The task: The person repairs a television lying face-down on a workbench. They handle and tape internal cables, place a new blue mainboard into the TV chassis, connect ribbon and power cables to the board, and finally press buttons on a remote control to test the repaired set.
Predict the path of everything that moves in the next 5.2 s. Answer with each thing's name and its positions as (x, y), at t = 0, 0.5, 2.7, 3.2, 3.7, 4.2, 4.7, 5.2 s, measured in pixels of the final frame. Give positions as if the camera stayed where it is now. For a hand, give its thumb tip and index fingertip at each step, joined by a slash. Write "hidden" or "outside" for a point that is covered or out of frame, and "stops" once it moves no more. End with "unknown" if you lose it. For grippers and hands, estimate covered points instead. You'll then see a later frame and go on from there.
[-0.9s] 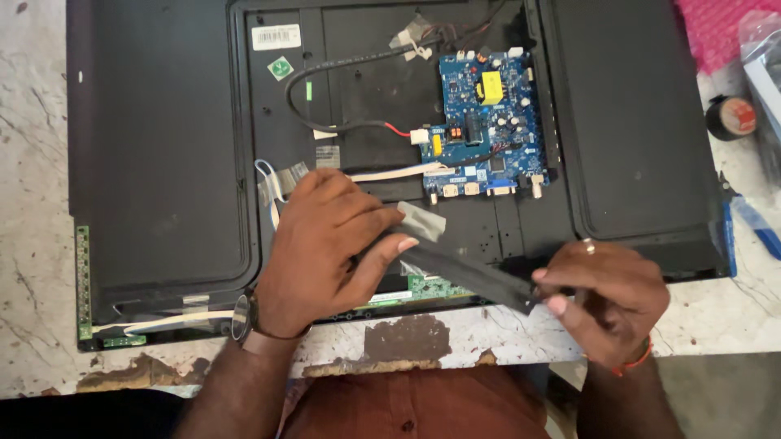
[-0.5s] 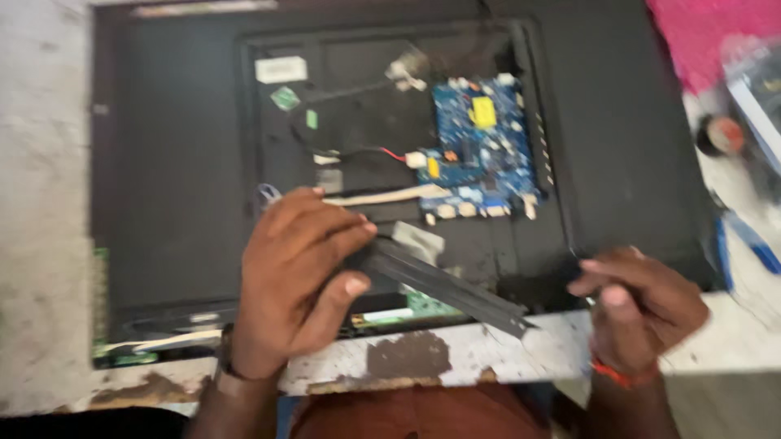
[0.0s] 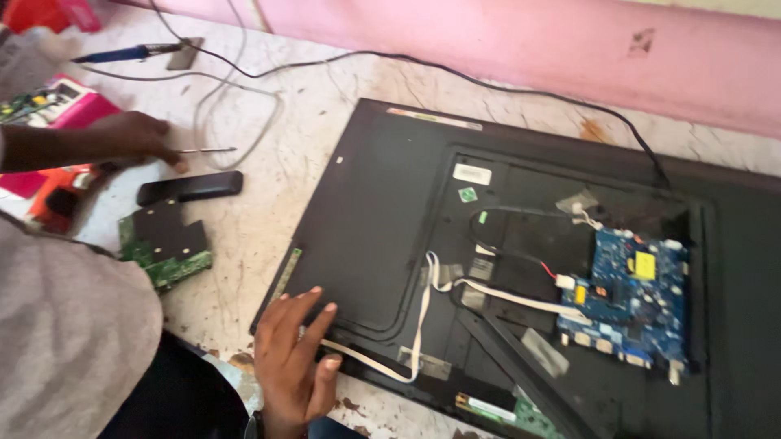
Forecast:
black remote control: (190, 188) (190, 188) (190, 188) (189, 192) (153, 266) outside outside outside
left hand: (334, 348)/(329, 304) (303, 337)/(289, 290) (223, 279)/(212, 249) (226, 193)/(230, 167) (86, 283)/(118, 217) outside outside outside

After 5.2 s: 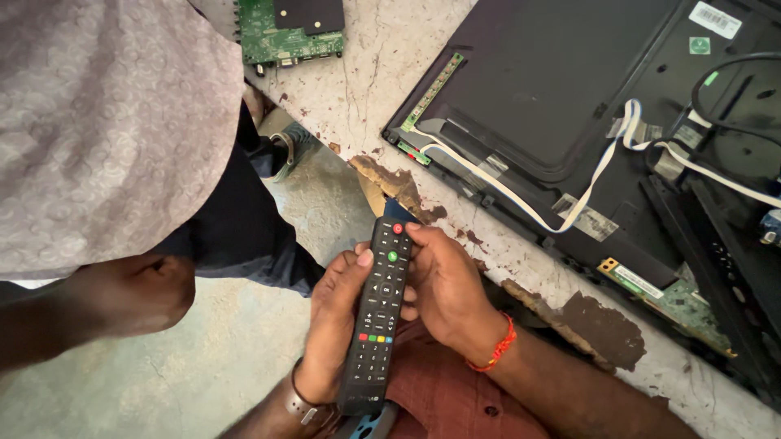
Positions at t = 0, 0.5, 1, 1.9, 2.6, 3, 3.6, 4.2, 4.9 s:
black remote control: (379, 315) (384, 310) (396, 313) (397, 306) (390, 287) (400, 306) stops
left hand: (362, 257)/(380, 263) (360, 278)/(394, 282) (372, 279)/(405, 287) (375, 279)/(413, 283) (388, 331)/(395, 278) (404, 357)/(394, 281) (409, 357)/(396, 279) (411, 356)/(400, 278) (404, 360)/(387, 281)
right hand: (415, 225)/(375, 246) (416, 224)/(388, 235) (415, 219)/(397, 234) (420, 216)/(385, 216) (436, 191)/(395, 209) (422, 192)/(381, 228) (416, 193)/(380, 228) (424, 192)/(381, 224) (415, 218)/(388, 228)

